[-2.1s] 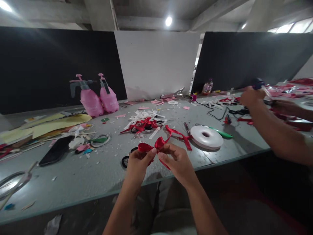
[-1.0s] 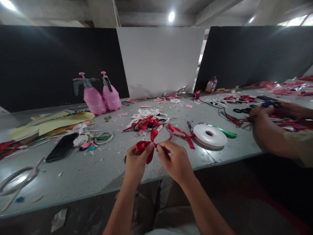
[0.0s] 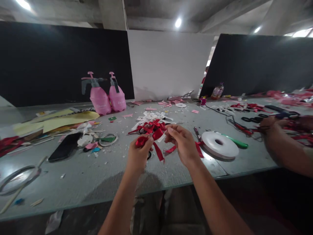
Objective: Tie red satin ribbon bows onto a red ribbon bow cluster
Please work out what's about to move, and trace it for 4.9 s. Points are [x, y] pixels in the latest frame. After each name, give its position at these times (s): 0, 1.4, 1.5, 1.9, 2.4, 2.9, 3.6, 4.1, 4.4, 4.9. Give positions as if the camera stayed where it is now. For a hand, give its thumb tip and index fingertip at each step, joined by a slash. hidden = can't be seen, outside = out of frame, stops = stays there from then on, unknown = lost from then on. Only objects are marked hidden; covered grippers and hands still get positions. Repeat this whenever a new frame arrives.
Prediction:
red satin ribbon bow: [151, 139] [154, 125] [153, 124] [151, 125] [150, 125] [150, 126] [150, 125] [150, 124] [148, 123] [149, 122]
blue hot glue gun: [283, 116] [283, 116] [283, 116] [283, 116] [283, 116] [283, 116] [283, 116] [283, 116] [283, 116] [229, 116]
left hand: [153, 137]/[152, 140] [154, 124]/[152, 128] [153, 124]/[151, 127] [152, 124]/[150, 128] [149, 123]/[149, 127] [149, 124]/[148, 126] [151, 125]/[150, 126] [152, 125]/[150, 127] [148, 122]/[147, 125] [149, 122]/[148, 125]
right hand: [169, 128]/[166, 129] [153, 123]/[153, 124] [154, 123]/[154, 124] [152, 126]/[152, 126] [153, 125]/[153, 129] [154, 125]/[156, 131] [155, 126]/[151, 126] [153, 127]/[150, 126] [155, 125]/[154, 130] unknown

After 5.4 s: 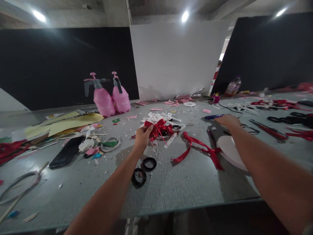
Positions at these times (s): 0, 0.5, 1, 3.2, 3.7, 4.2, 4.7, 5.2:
red satin ribbon bow: [154, 127] [154, 127] [153, 127] [148, 125] [141, 122] [140, 122] [141, 123] [151, 125]
blue hot glue gun: [214, 117] [185, 109] [175, 120] [197, 113] [195, 120] stops
black hair tie: [149, 164] [149, 164] [149, 164] [149, 164] [149, 164] [150, 153] [153, 145] [156, 132]
left hand: [155, 125]/[155, 129] [154, 127]/[153, 127] [155, 125]/[154, 127] [149, 124]/[148, 125] [142, 122]/[141, 122] [140, 121]/[139, 123] [141, 122]/[140, 123] [151, 124]/[150, 124]
right hand: [213, 117]/[222, 117] [183, 116]/[189, 112] [178, 124]/[181, 121] [198, 117]/[203, 115] [155, 147]/[157, 148] [151, 151]/[149, 149] [153, 141]/[152, 140] [158, 129]/[157, 128]

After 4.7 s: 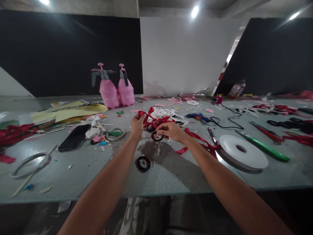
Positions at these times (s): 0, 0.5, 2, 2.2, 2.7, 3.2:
red satin ribbon bow: [146, 115] [156, 117] [162, 119] [162, 118] [160, 118] [163, 118]
black hair tie: [157, 136] [161, 124] [162, 123] [162, 123] hidden hidden
left hand: [146, 113]/[145, 115] [156, 116]/[155, 117] [162, 122]/[160, 118] [162, 122]/[160, 119] [161, 121]/[157, 119] [161, 118]/[162, 118]
right hand: [157, 132]/[156, 131] [163, 121]/[161, 120] [164, 121]/[168, 110] [164, 121]/[168, 110] [165, 120]/[170, 110] [163, 122]/[163, 117]

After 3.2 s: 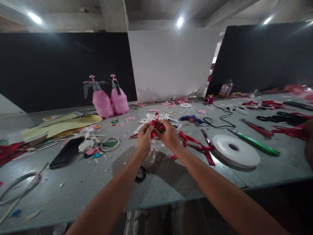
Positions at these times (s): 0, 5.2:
right hand: [156, 129]/[156, 124] [184, 133]/[187, 135]

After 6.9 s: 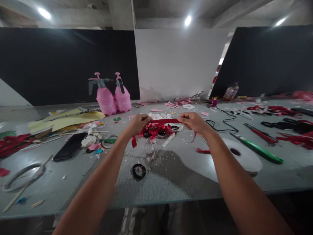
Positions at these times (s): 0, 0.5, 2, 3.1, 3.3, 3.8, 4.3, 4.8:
red satin ribbon strip: [164, 121] [155, 126] [157, 127] [160, 126] [161, 121] [164, 114] [157, 107] [155, 124]
left hand: [153, 117]/[150, 124] [154, 120]/[153, 119] [153, 123]/[148, 131] [154, 127]/[151, 128] [151, 121]/[148, 124] [156, 120]/[150, 127] [146, 106]/[146, 111] [139, 113]/[141, 118]
right hand: [177, 118]/[179, 123] [157, 128]/[158, 131] [162, 129]/[159, 129] [166, 124]/[169, 128] [172, 119]/[177, 125] [173, 106]/[177, 113] [170, 103]/[169, 109] [172, 110]/[169, 117]

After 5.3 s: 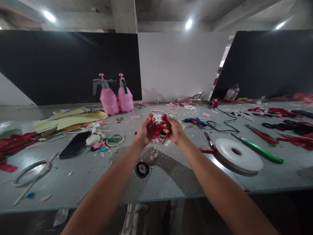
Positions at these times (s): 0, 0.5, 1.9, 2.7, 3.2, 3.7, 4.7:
left hand: [152, 117]/[153, 116] [151, 118]/[150, 117] [159, 126]/[157, 116] [158, 128]/[159, 119] [157, 127]/[159, 120] [158, 126]/[156, 122] [156, 123]/[155, 124]
right hand: [167, 116]/[164, 116] [166, 116]/[166, 115] [158, 122]/[156, 123] [160, 121]/[159, 121] [158, 123]/[159, 125] [157, 130]/[157, 130] [161, 125]/[160, 125]

